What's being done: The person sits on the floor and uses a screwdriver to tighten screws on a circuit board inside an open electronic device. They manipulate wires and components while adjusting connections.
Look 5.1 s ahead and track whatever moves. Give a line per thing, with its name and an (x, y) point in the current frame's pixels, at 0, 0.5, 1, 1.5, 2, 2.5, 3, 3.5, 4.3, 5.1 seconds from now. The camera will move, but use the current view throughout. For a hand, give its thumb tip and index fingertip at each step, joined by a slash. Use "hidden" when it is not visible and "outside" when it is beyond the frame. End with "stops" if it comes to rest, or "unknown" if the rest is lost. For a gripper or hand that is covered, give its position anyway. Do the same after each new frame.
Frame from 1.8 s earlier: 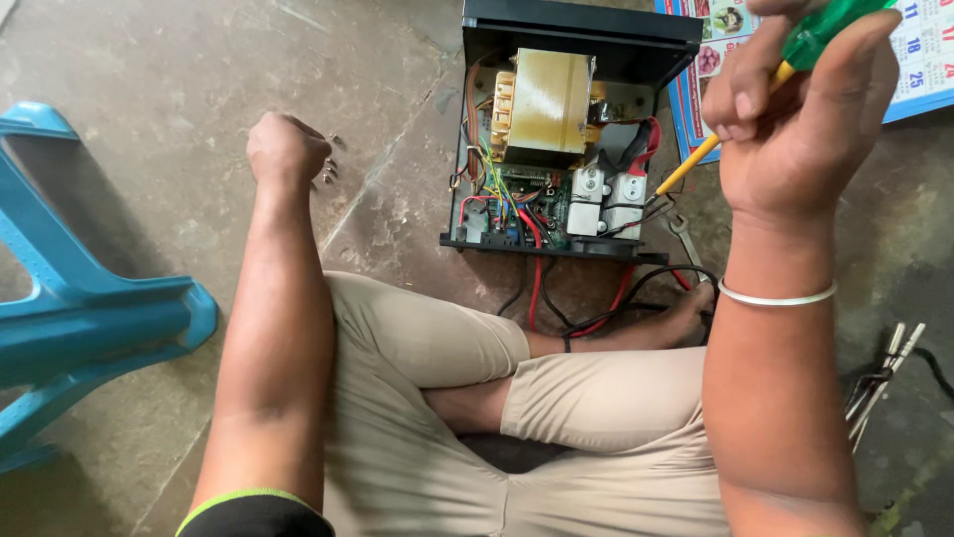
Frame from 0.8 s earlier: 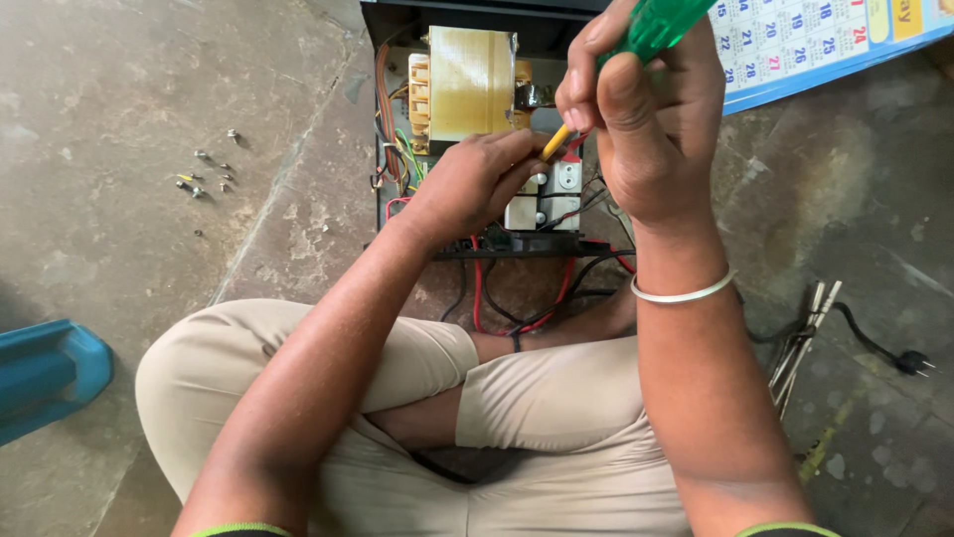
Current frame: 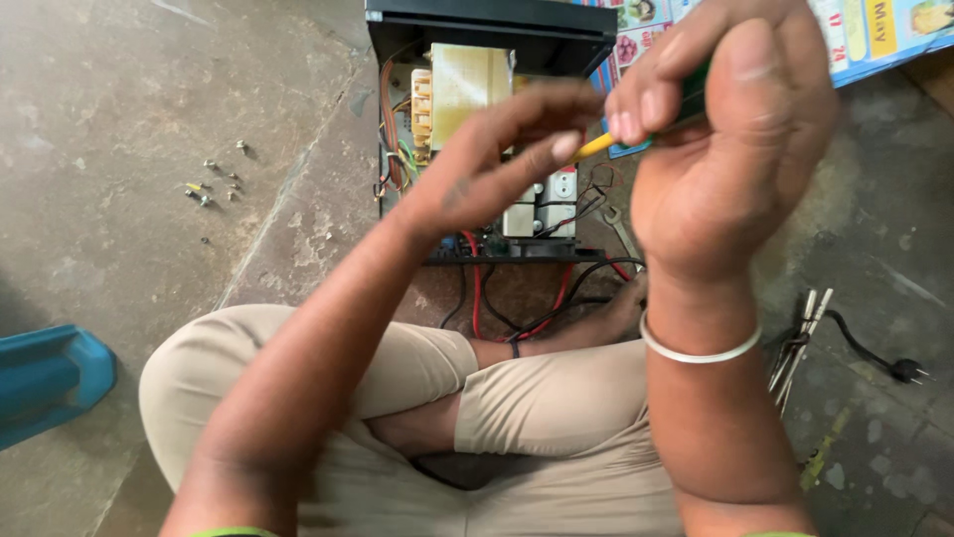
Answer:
green-handled screwdriver with yellow shaft: (634, 131) (557, 158) (593, 148) (632, 139) (616, 130) (610, 125) (591, 97) (590, 94) (592, 104) (595, 86)
left hand: (574, 139)/(597, 96) (784, 88)/(797, 78) outside (506, 139)/(528, 118) (544, 176)/(557, 160) (546, 179)/(541, 154) (542, 175)/(543, 154) (539, 175)/(534, 155) (535, 183)/(530, 161) (517, 183)/(528, 161)
right hand: (814, 117)/(705, 64) (801, 126)/(737, 81) (746, 78)/(719, 75) (854, 25)/(749, 86) (845, 56)/(689, 69) (575, 120)/(582, 105) (564, 117)/(558, 81) (560, 121)/(562, 91) (557, 131)/(563, 99) (584, 105)/(581, 74)

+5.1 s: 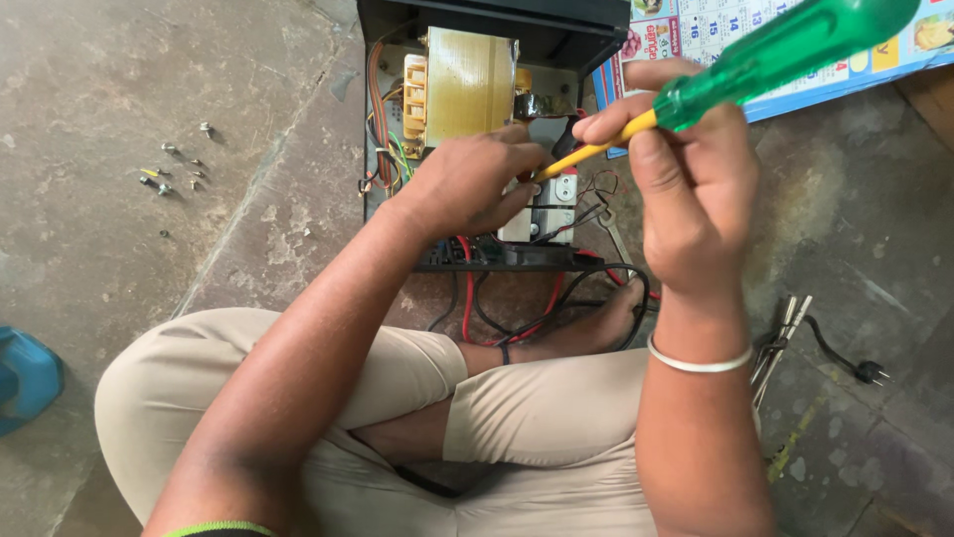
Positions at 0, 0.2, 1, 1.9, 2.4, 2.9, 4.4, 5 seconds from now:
green-handled screwdriver with yellow shaft: (656, 115) (661, 114) (652, 159) (629, 94) (720, 105) (716, 99) (662, 144) (644, 182)
small metal bolt: hidden hidden (530, 182) (519, 182) hidden hidden (178, 136) (178, 136)
left hand: (530, 189)/(543, 167) (540, 189)/(535, 171) (519, 184)/(525, 182) (517, 191)/(528, 176) (511, 167)/(510, 145) (169, 105)/(163, 114) (542, 178)/(545, 166) (735, 130)/(786, 87)
right hand: (644, 135)/(640, 98) (658, 135)/(633, 115) (693, 90)/(611, 170) (633, 111)/(585, 132) (732, 82)/(656, 135) (863, 82)/(700, 80) (829, 91)/(717, 112) (855, 118)/(770, 133)

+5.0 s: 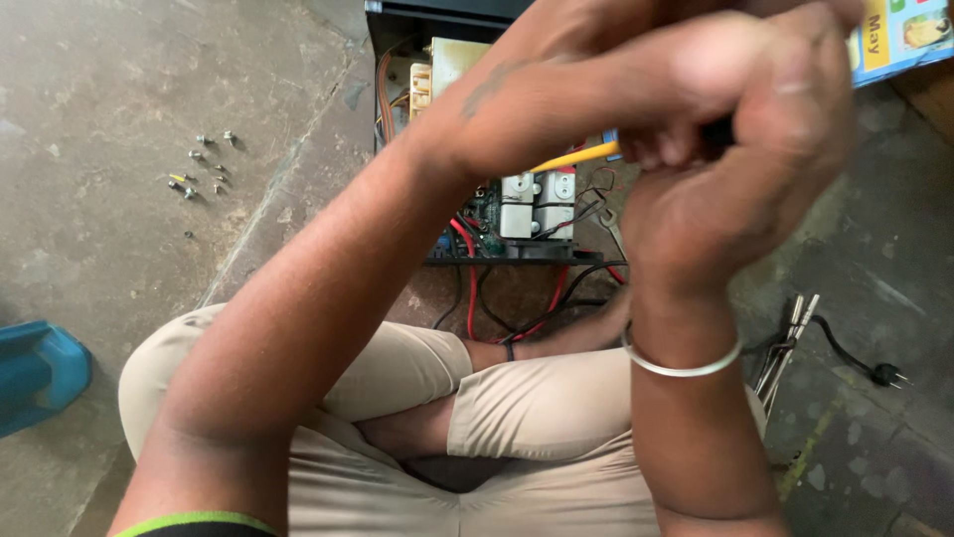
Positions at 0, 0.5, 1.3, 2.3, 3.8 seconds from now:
green-handled screwdriver with yellow shaft: (614, 148) (630, 126) (655, 93) (612, 99) (642, 90)
left hand: (676, 81)/(734, 51) (908, 72)/(924, 53) (564, 144)/(597, 101) (566, 147)/(551, 116) (554, 155)/(545, 126)
right hand: (802, 77)/(732, 101) (779, 100)/(727, 103) (885, 19)/(739, 90) (581, 121)/(598, 90) (638, 109)/(608, 107)

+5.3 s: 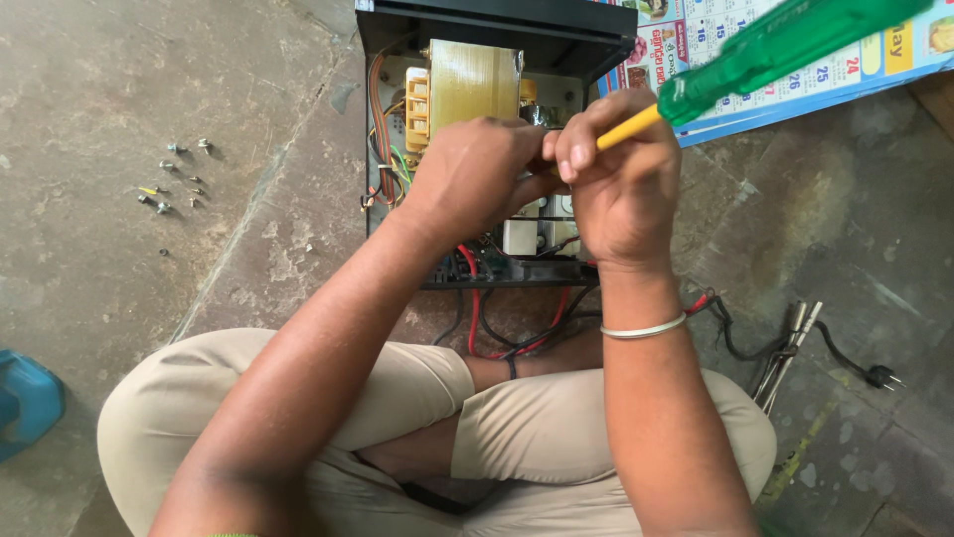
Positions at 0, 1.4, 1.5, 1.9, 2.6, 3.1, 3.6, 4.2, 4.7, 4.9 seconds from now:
green-handled screwdriver with yellow shaft: (656, 113) (634, 111) (638, 115) (643, 114) (737, 112) (692, 92) (721, 121) (761, 98) (702, 145) (667, 124)
small metal bolt: hidden (527, 186) (527, 186) hidden hidden hidden hidden (188, 152) stops
left hand: (556, 183)/(539, 161) (520, 190)/(526, 181) (518, 190)/(529, 179) (522, 197)/(524, 194) (548, 196)/(523, 183) (197, 161)/(201, 152) (165, 131)/(153, 127) (473, 213)/(471, 191) (527, 208)/(520, 178) (529, 209)/(519, 178)
right hand: (638, 155)/(600, 137) (631, 144)/(582, 144) (632, 144)/(578, 149) (666, 128)/(591, 181) (784, 113)/(665, 179) (736, 105)/(640, 151) (794, 109)/(704, 145) (826, 103)/(721, 142) (735, 70)/(675, 107) (655, 96)/(635, 103)

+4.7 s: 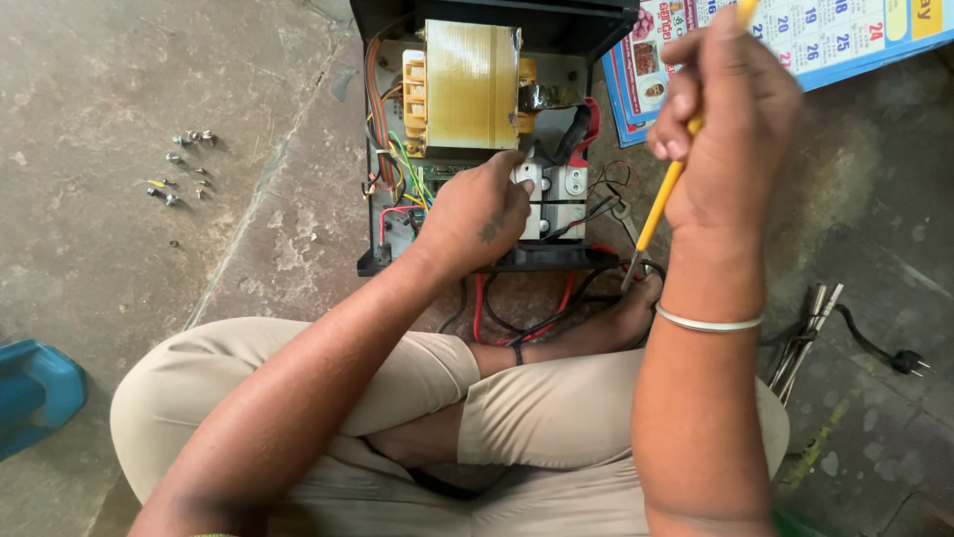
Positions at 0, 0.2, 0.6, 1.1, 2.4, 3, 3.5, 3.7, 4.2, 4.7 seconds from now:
green-handled screwdriver with yellow shaft: (701, 112) (667, 94) (636, 121) (630, 123) (614, 134) (630, 123) (683, 122) (761, 120) (697, 118) (752, 156)
left hand: (526, 188)/(519, 158) (528, 190)/(518, 158) (530, 187)/(521, 168) (520, 152)/(535, 146) (446, 125)/(427, 87) (430, 243)/(435, 229) (425, 216)/(438, 194) (410, 192)/(409, 183) (422, 217)/(439, 196) (404, 225)/(428, 211)
right hand: (733, 28)/(672, 73) (653, 64)/(633, 73) (617, 122)/(612, 123) (612, 123)/(605, 128) (569, 177)/(603, 144) (597, 146)/(617, 119) (661, 107)/(662, 105) (731, 143)/(726, 148) (679, 147)/(680, 149) (729, 169)/(717, 171)

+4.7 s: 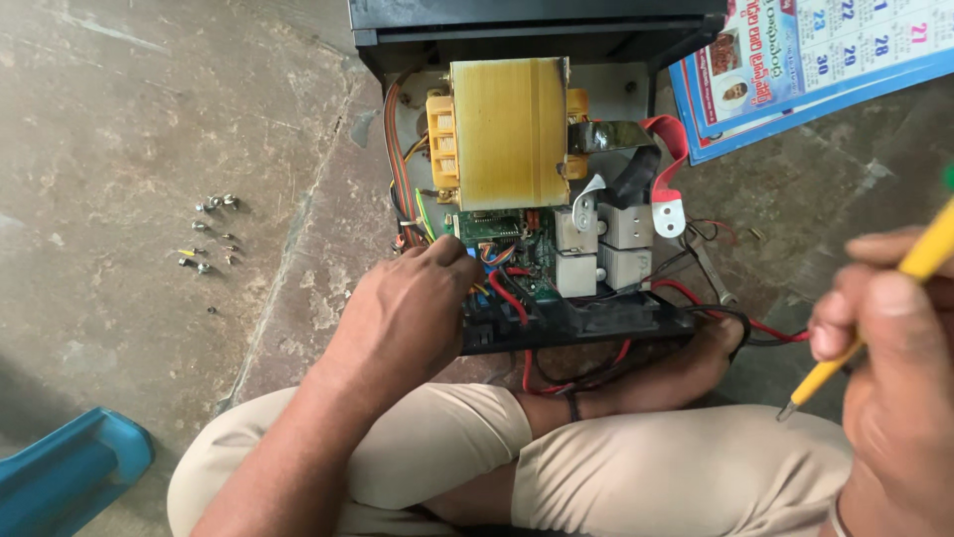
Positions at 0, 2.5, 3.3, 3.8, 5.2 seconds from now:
green-handled screwdriver with yellow shaft: (917, 265) (835, 382) (811, 271) (797, 220) (694, 202)
multicoloured wire bundle with connector: (501, 255) (491, 239) (495, 241) (496, 235) (498, 222)
left hand: (441, 304)/(467, 283) (483, 310)/(496, 277) (489, 309)/(488, 287) (510, 319)/(497, 287) (501, 269)/(493, 252)
right hand: (879, 285)/(854, 270) outside/(934, 370) (776, 296)/(780, 279) (788, 236)/(801, 219) (602, 266)/(600, 247)

